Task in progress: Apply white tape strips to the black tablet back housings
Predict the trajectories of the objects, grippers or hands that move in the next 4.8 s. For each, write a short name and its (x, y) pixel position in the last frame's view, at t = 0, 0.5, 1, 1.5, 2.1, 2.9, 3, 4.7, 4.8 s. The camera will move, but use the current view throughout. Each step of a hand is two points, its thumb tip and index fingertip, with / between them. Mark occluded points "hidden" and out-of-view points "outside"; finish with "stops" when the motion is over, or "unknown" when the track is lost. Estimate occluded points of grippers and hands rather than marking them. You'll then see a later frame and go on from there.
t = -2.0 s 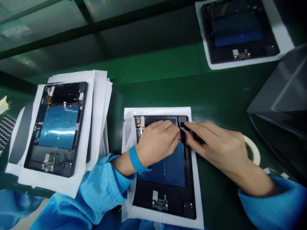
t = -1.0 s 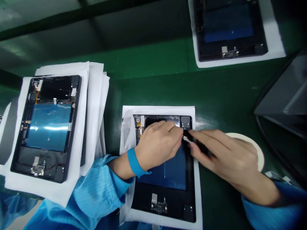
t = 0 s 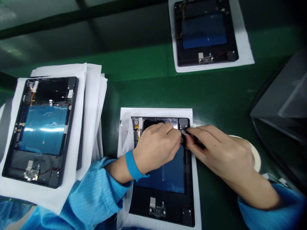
black tablet back housing: (204, 32) (204, 32) (204, 32) (204, 32) (204, 32) (141, 47) (140, 46) (157, 168) (157, 168)
white protective sheet: (209, 34) (209, 34) (209, 34) (209, 34) (209, 34) (147, 46) (146, 49) (159, 166) (159, 166)
white tape strip: hidden hidden hidden hidden hidden hidden hidden (226, 192) (173, 161)
left hand: (180, 136)/(174, 141) (179, 137)/(174, 141) (179, 140)/(174, 141) (182, 136)/(175, 138) (159, 156)/(154, 157) (147, 165)/(141, 164) (143, 163)/(140, 164) (134, 143)/(136, 135) (136, 145)/(137, 134)
right hand: (189, 134)/(189, 133) (188, 137)/(186, 136) (188, 148)/(183, 136) (197, 146)/(190, 134) (202, 146)/(197, 134) (162, 71)/(166, 71) (167, 71)/(172, 70) (211, 186)/(199, 177) (183, 167)/(172, 157)

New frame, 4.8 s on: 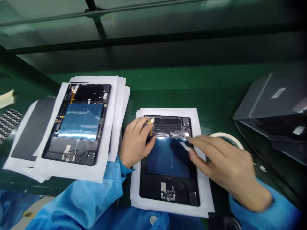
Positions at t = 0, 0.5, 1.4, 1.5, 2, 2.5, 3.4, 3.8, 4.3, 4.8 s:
white tape strip: (184, 146) (153, 120) (151, 121) (151, 121) (152, 120) stops
white tape strip: hidden hidden hidden hidden hidden (302, 125) (197, 134) (196, 136) (198, 136) (193, 138)
left hand: (153, 135)/(154, 127) (153, 137)/(152, 124) (152, 136)/(151, 128) (152, 137)/(151, 128) (152, 136)/(151, 122) (156, 134)/(155, 120) (180, 141)/(175, 137) (188, 130)/(182, 133) (189, 129)/(185, 133) (189, 129)/(182, 134)
right hand: (192, 148)/(184, 140) (156, 121)/(154, 117) (153, 122)/(152, 120) (153, 122)/(152, 120) (155, 125)/(151, 121) (267, 139)/(282, 127) (202, 134)/(198, 130) (200, 135)/(195, 128) (202, 135)/(194, 128) (197, 137)/(192, 129)

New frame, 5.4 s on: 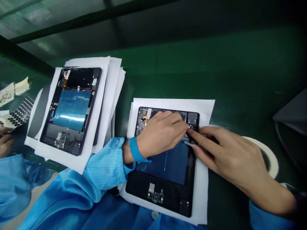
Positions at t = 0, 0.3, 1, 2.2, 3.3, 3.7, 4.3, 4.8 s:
white tape strip: (188, 144) (189, 144) (187, 143) (192, 128) (192, 127) (192, 130) (190, 129) (189, 128)
right hand: (194, 143)/(191, 132) (193, 143)/(190, 130) (193, 145)/(190, 130) (198, 130)/(198, 126) (194, 129)/(195, 126) (192, 134)/(191, 130) (194, 139)/(189, 129) (195, 143)/(192, 135)

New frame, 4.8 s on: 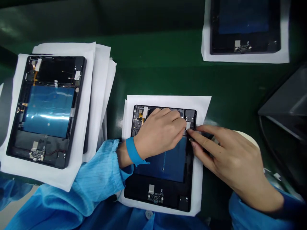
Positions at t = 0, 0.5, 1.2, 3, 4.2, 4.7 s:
black tablet back housing: (245, 18) (245, 18) (245, 18) (156, 182) (164, 162) (164, 162)
white protective sheet: (246, 22) (246, 22) (246, 22) (157, 178) (165, 161) (165, 161)
white tape strip: hidden hidden hidden hidden (229, 177) (146, 116)
left hand: (184, 127)/(178, 131) (180, 137)/(180, 133) (175, 161)/(176, 136) (120, 108)/(130, 102) (145, 137)/(145, 123) (143, 138)/(144, 123)
right hand: (194, 141)/(191, 133) (202, 145)/(200, 136) (213, 129)/(221, 123) outside/(149, 217) (215, 176)/(214, 174) (148, 118)/(147, 114)

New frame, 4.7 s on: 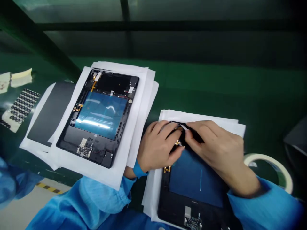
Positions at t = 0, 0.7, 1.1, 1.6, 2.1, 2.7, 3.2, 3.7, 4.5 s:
white tape strip: hidden hidden hidden hidden outside (281, 156) (240, 158) (237, 162) (236, 162)
left hand: (184, 147)/(182, 133) (183, 147)/(181, 134) (182, 147)/(181, 135) (184, 147)/(184, 127) (184, 144)/(185, 130) (187, 143)/(190, 133) (240, 154)/(225, 143) (243, 152)/(225, 149) (237, 150)/(223, 151)
right hand: (189, 129)/(188, 125) (189, 130)/(187, 126) (186, 131)/(184, 127) (186, 137)/(179, 132) outside (288, 164)/(293, 160) (243, 157)/(242, 147) (241, 160)/(238, 146) (241, 160)/(237, 146)

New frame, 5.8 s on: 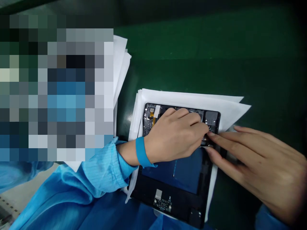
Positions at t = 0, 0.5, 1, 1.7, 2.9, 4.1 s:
white tape strip: (203, 147) (204, 146) (206, 145) (222, 138) (212, 127) hidden
right hand: (208, 146)/(210, 141) (208, 145)/(208, 135) (209, 144)/(210, 134) (225, 137)/(231, 130) (217, 132)/(218, 125) unknown

